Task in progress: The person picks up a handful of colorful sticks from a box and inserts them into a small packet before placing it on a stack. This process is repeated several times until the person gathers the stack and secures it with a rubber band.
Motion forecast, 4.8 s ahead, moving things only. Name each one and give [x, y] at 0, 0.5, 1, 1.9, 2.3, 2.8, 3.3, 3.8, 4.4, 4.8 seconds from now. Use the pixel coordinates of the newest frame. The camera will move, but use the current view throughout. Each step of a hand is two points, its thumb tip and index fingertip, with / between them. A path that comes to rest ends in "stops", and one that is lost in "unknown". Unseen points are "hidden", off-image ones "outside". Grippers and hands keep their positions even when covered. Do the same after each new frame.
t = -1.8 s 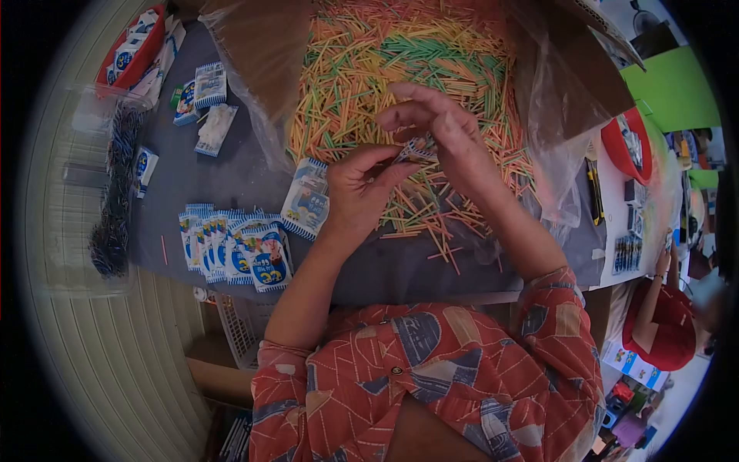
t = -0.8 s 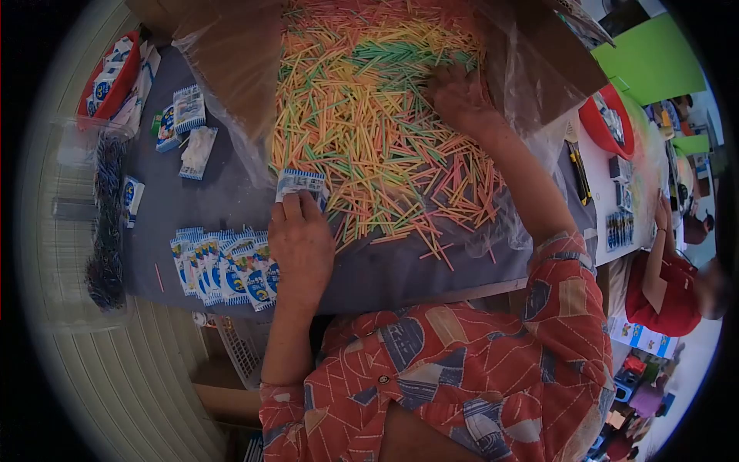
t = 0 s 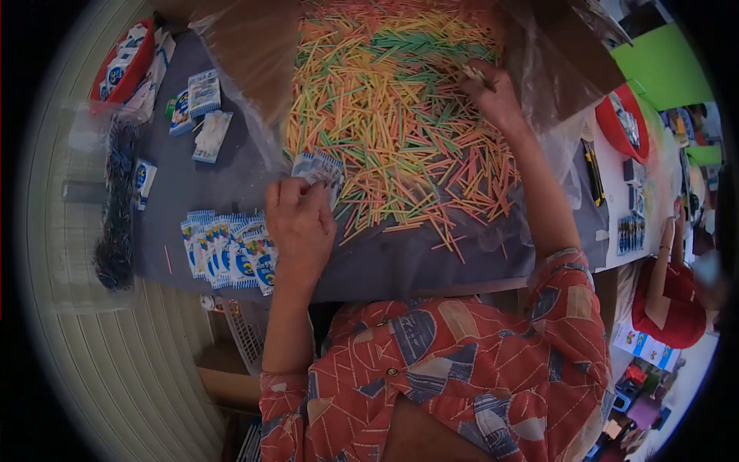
blue and white packet: [316, 174] [316, 172] [315, 181] [307, 178] [311, 182] [366, 172] [385, 176] [393, 178] [388, 167] [313, 246]
handful of colorful sticks: [475, 75] [487, 77] [500, 79] [460, 105] [486, 91] [453, 129] [441, 141] [426, 149] hidden hidden
left hand: [322, 196]/[322, 188] [317, 198]/[318, 190] [308, 193]/[309, 192] [315, 203]/[317, 192] [311, 194]/[306, 187] [368, 192]/[363, 177] [367, 194]/[362, 188] [375, 195]/[372, 183] [385, 195]/[380, 177] [314, 272]/[310, 263]
right hand: [465, 78]/[460, 69] [454, 95]/[451, 91] [476, 86]/[467, 83] [462, 115]/[446, 103] [472, 90]/[474, 99] [469, 86]/[421, 142] [461, 108]/[392, 138] [420, 126]/[379, 164] [411, 142]/[365, 126] [330, 250]/[314, 219]

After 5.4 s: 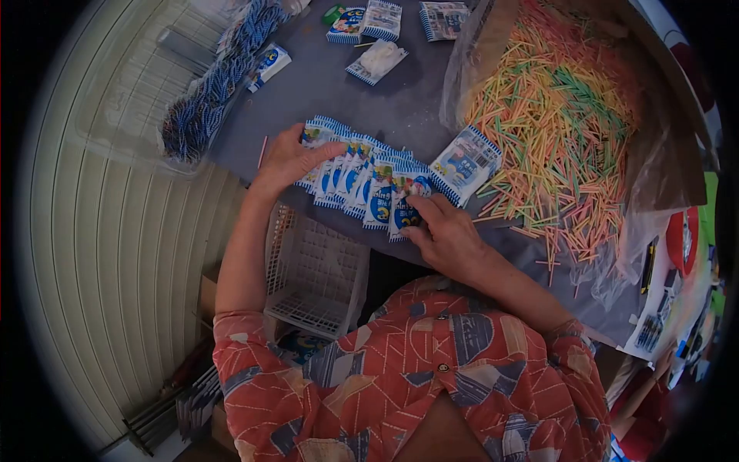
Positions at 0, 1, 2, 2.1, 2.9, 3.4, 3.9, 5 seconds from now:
stack of blue and white packets: [364, 177] [333, 197] [326, 161] [321, 149] [301, 148] [296, 152] [183, 46] hidden
left hand: [342, 143]/[323, 139] [345, 219]/[303, 195] [344, 188]/[332, 142] [337, 183]/[310, 125] [361, 188]/[275, 132] [340, 182]/[310, 130] [184, 66]/[159, 47] [321, 91]/[312, 88]
right hand: [410, 233]/[412, 199] [372, 220]/[391, 140] [378, 178]/[353, 130] [373, 177]/[348, 125] [374, 163]/[325, 131] [367, 158]/[330, 118] [193, 34]/[168, 28] [495, 199]/[490, 178]

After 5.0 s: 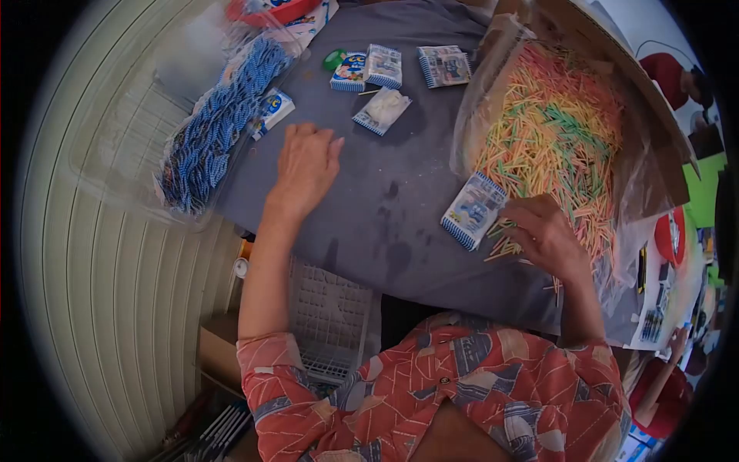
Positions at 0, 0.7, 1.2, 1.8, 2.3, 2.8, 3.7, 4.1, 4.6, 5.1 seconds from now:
blue and white packet: [475, 210] [475, 210] [483, 197] [491, 202] [488, 202] [485, 204] [566, 214] [578, 227] [412, 240] [387, 232]
handful of colorful sticks: hidden hidden hidden [542, 112] [594, 138] [591, 180] [623, 209] hidden hidden hidden
left hand: [339, 144]/[327, 140] [476, 185]/[473, 178] [491, 225]/[489, 207] [496, 219]/[492, 212] [487, 219]/[490, 214] [478, 216]/[480, 209] [560, 232]/[565, 218] [558, 243]/[564, 228] [406, 234]/[405, 225] [489, 228]/[488, 213]
right hand: [510, 239]/[505, 221] [591, 173]/[591, 171] [548, 114]/[553, 126] [538, 113]/[545, 120] [597, 117]/[579, 121] [601, 154]/[581, 157] [636, 193]/[606, 189] [610, 222]/[591, 194] [575, 163]/[573, 151] [587, 153]/[589, 157]

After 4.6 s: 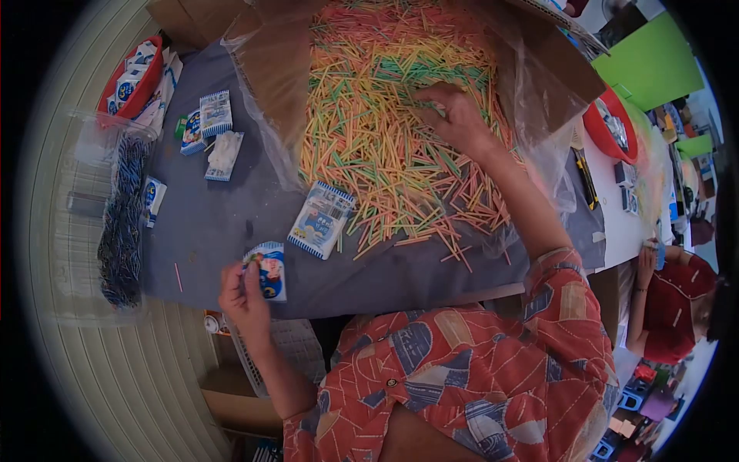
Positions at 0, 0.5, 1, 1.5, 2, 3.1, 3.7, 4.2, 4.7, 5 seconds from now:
blue and white packet: [268, 271] [252, 270] stops
blue and white packet: [321, 218] [326, 205] [326, 204] [322, 211] [392, 175] [387, 179] [364, 232] [374, 225] [395, 185] [393, 184]
handful of colorful sticks: hidden hidden [446, 81] [430, 94] [472, 119] hidden hidden hidden hidden hidden
handful of colorful sticks: hidden hidden hidden hidden hidden hidden hidden [458, 144] [438, 180] [429, 183]
left hand: [256, 270]/[252, 262] [340, 229]/[330, 215] [321, 230]/[324, 218] [313, 235]/[314, 225] [381, 199]/[376, 193] [390, 194]/[388, 190] [347, 244]/[347, 231] [358, 239]/[356, 224] [382, 205]/[382, 191] [384, 202]/[382, 189]
right hand: [419, 114]/[414, 101] [450, 90]/[453, 94] [425, 87]/[432, 90] [418, 87]/[403, 98] [465, 96]/[434, 114] [388, 162]/[370, 162] [413, 186]/[411, 173] [442, 155]/[437, 147] [426, 189]/[424, 177] [420, 188]/[412, 173]

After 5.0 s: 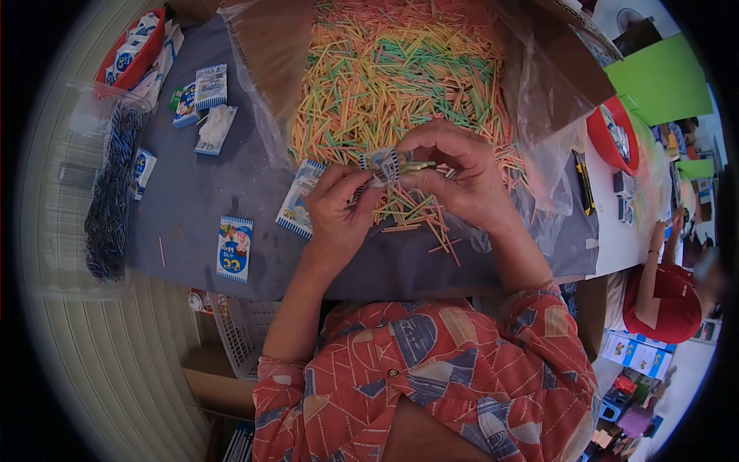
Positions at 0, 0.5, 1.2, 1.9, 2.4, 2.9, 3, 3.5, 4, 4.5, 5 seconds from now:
blue and white packet: [385, 166] [377, 181] [378, 238] [366, 229] [362, 229] [354, 243] [356, 236] [338, 248] [230, 244] stops
blue and white packet: [300, 199] [300, 199] [300, 199] [300, 199] [300, 199] [300, 199] [300, 199] [300, 199] [300, 199] [321, 183] [321, 182]
left hand: [374, 186]/[372, 171] [378, 196]/[373, 182] [362, 236]/[362, 221] [336, 240]/[349, 222] [347, 241]/[349, 224] [345, 244]/[345, 224] [343, 244]/[342, 225] [345, 252]/[338, 237] [228, 258]/[205, 233] [329, 212]/[316, 191] [312, 202]/[312, 194]
right hand: [412, 172]/[405, 155] [400, 180]/[390, 169] [402, 232]/[387, 228] [437, 154]/[417, 134] [392, 235]/[380, 232] [371, 244]/[324, 218] [373, 238]/[342, 186] [366, 259]/[336, 242] [396, 223]/[385, 206] [435, 142]/[424, 106] [436, 112]/[431, 95]

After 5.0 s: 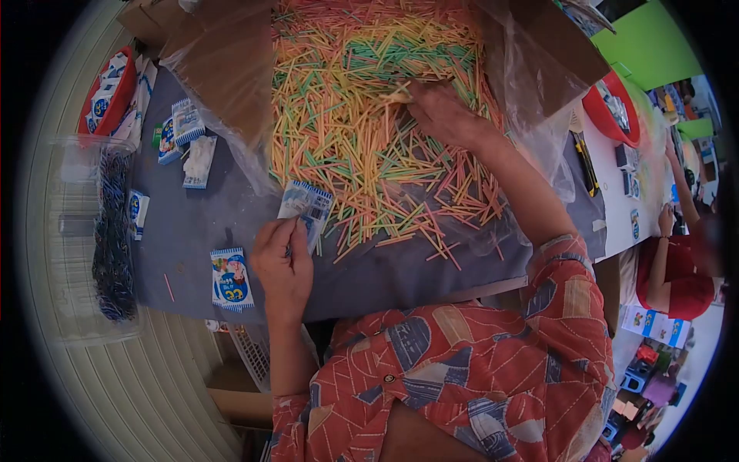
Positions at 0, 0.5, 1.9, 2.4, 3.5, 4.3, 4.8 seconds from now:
blue and white packet: [304, 208] [303, 206] [377, 171] [311, 256] [228, 277] stops
blue and white packet: hidden hidden [283, 233] [283, 233] [294, 212] [283, 216] [289, 227]
handful of colorful sticks: [403, 95] [415, 85] [405, 140] hidden hidden hidden hidden
handful of colorful sticks: hidden hidden hidden hidden [430, 89] [404, 118] [432, 90]
left hand: [299, 228]/[297, 221] [309, 235]/[305, 224] [382, 192]/[376, 173] [291, 264]/[292, 250] [295, 229]/[292, 225] [293, 232]/[290, 222] [289, 238]/[282, 235]
right hand: [417, 112]/[410, 94] [386, 92]/[386, 86] [375, 154]/[339, 151] [344, 269]/[317, 252] [418, 90]/[408, 88] [376, 119]/[377, 135] [433, 71]/[416, 88]

